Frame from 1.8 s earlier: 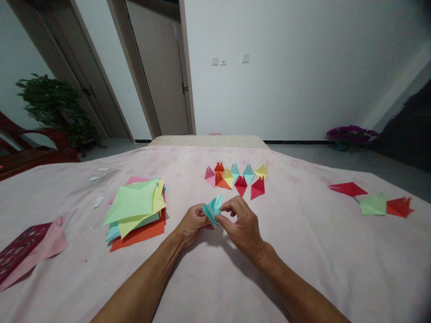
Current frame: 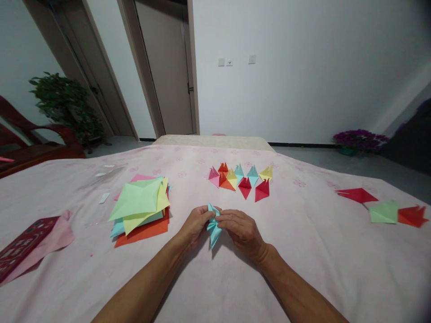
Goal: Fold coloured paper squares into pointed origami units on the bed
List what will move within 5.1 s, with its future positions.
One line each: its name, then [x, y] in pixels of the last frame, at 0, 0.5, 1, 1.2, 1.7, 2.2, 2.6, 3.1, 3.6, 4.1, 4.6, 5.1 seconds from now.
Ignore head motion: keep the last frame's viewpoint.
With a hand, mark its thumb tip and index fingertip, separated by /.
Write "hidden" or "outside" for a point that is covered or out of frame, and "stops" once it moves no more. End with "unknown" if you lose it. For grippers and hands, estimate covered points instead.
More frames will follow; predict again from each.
left hand: [221, 213]/[222, 212] [217, 207]/[220, 211] [218, 213]/[217, 208] [219, 210]/[218, 207] [215, 205]/[219, 208] [214, 208]/[215, 207] [215, 211]/[216, 210] [217, 212]/[218, 209] [218, 216]/[220, 206] [219, 211]/[219, 206] [219, 211]/[217, 205] [218, 215]/[217, 208]
right hand: [226, 226]/[217, 228] [225, 228]/[218, 233] [225, 230]/[216, 232] [229, 226]/[217, 225] [230, 226]/[211, 219] [224, 223]/[217, 219] [219, 227]/[213, 226] [219, 229]/[212, 227] [220, 229]/[214, 225] [220, 227]/[213, 224] [220, 227]/[213, 223] [217, 231]/[212, 231]

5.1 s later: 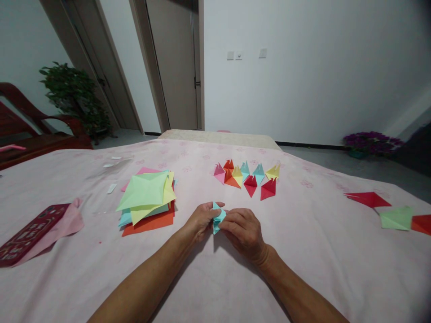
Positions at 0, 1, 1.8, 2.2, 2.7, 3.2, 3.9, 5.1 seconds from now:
light blue origami paper: [218, 218] [223, 209] [228, 218] [229, 219] [228, 219] [226, 222] [228, 225] [227, 227]
left hand: [225, 212]/[223, 205] [225, 199]/[229, 205] [233, 220]/[226, 212] [230, 238]/[232, 220] [231, 262]/[233, 229] [217, 244]/[224, 235] [212, 229]/[221, 220] [220, 222]/[226, 216]
right hand: [223, 227]/[219, 227] [230, 211]/[228, 210] [234, 204]/[235, 209] [236, 209]/[237, 212] [234, 210]/[237, 205] [240, 215]/[234, 215] [238, 219]/[226, 214] [231, 220]/[234, 216]

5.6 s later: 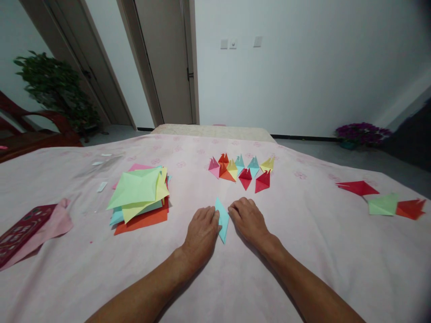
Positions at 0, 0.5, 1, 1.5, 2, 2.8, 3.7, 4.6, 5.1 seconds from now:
light blue origami paper: [222, 220] [221, 218] [215, 212] [219, 211] [220, 209] [218, 201] [222, 203] [220, 220] [221, 220]
left hand: [218, 225]/[220, 214] [225, 225]/[221, 217] [215, 205]/[216, 204] [219, 205]/[217, 201] [214, 208]/[213, 197] [216, 204]/[216, 205] [221, 208]/[214, 204] [212, 215]/[216, 218] [213, 215]/[216, 217]
right hand: [231, 208]/[231, 212] [227, 205]/[228, 213] [236, 199]/[234, 194] [232, 199]/[232, 193] [224, 214]/[223, 213] [226, 207]/[226, 203] [226, 208]/[225, 209] [232, 215]/[224, 208] [231, 217]/[222, 209]

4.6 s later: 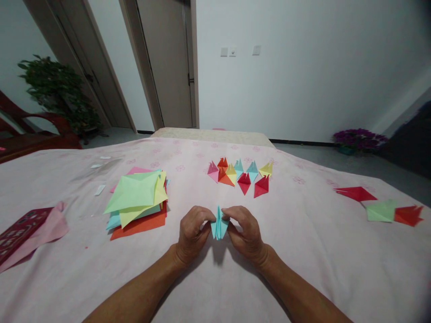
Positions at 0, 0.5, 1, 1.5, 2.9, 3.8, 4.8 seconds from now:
light blue origami paper: [219, 225] [220, 225] [220, 225] [220, 223] [222, 216] [217, 216] [224, 230]
left hand: [211, 220]/[214, 224] [212, 220]/[215, 223] [212, 221]/[215, 224] [211, 220]/[215, 219] [222, 224]/[219, 228] [210, 208]/[211, 207] [220, 235]/[226, 222]
right hand: [230, 221]/[223, 213] [230, 222]/[220, 214] [230, 224]/[220, 216] [229, 221]/[226, 222] [220, 217]/[222, 217] [230, 218]/[226, 211] [229, 221]/[227, 222]

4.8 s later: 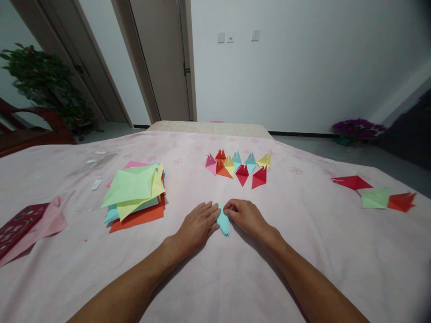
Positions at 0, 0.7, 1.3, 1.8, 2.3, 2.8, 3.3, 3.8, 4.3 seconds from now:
left hand: [218, 225]/[224, 212] [215, 217]/[220, 213] [216, 218]/[219, 215] [214, 210]/[212, 211] [213, 209]/[220, 202] [214, 211]/[218, 205] [214, 211]/[220, 203] [214, 212]/[219, 207] [214, 212]/[218, 210]
right hand: [227, 211]/[225, 212] [230, 214]/[223, 210] [228, 210]/[224, 210] [227, 206]/[229, 208] [225, 207]/[230, 207] [225, 213]/[225, 204] [222, 213]/[219, 207] [222, 213]/[219, 200] [223, 212]/[220, 198]

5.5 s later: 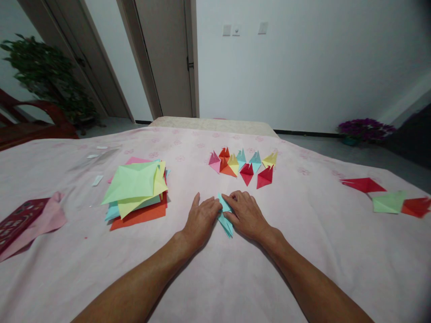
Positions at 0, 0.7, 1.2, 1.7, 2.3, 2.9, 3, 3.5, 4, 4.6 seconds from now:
left hand: [220, 212]/[222, 211] [216, 212]/[223, 205] [216, 211]/[222, 205] [218, 204]/[218, 194] [219, 199]/[215, 189] [219, 199]/[214, 188] [219, 199]/[214, 188] [217, 197]/[216, 188] stops

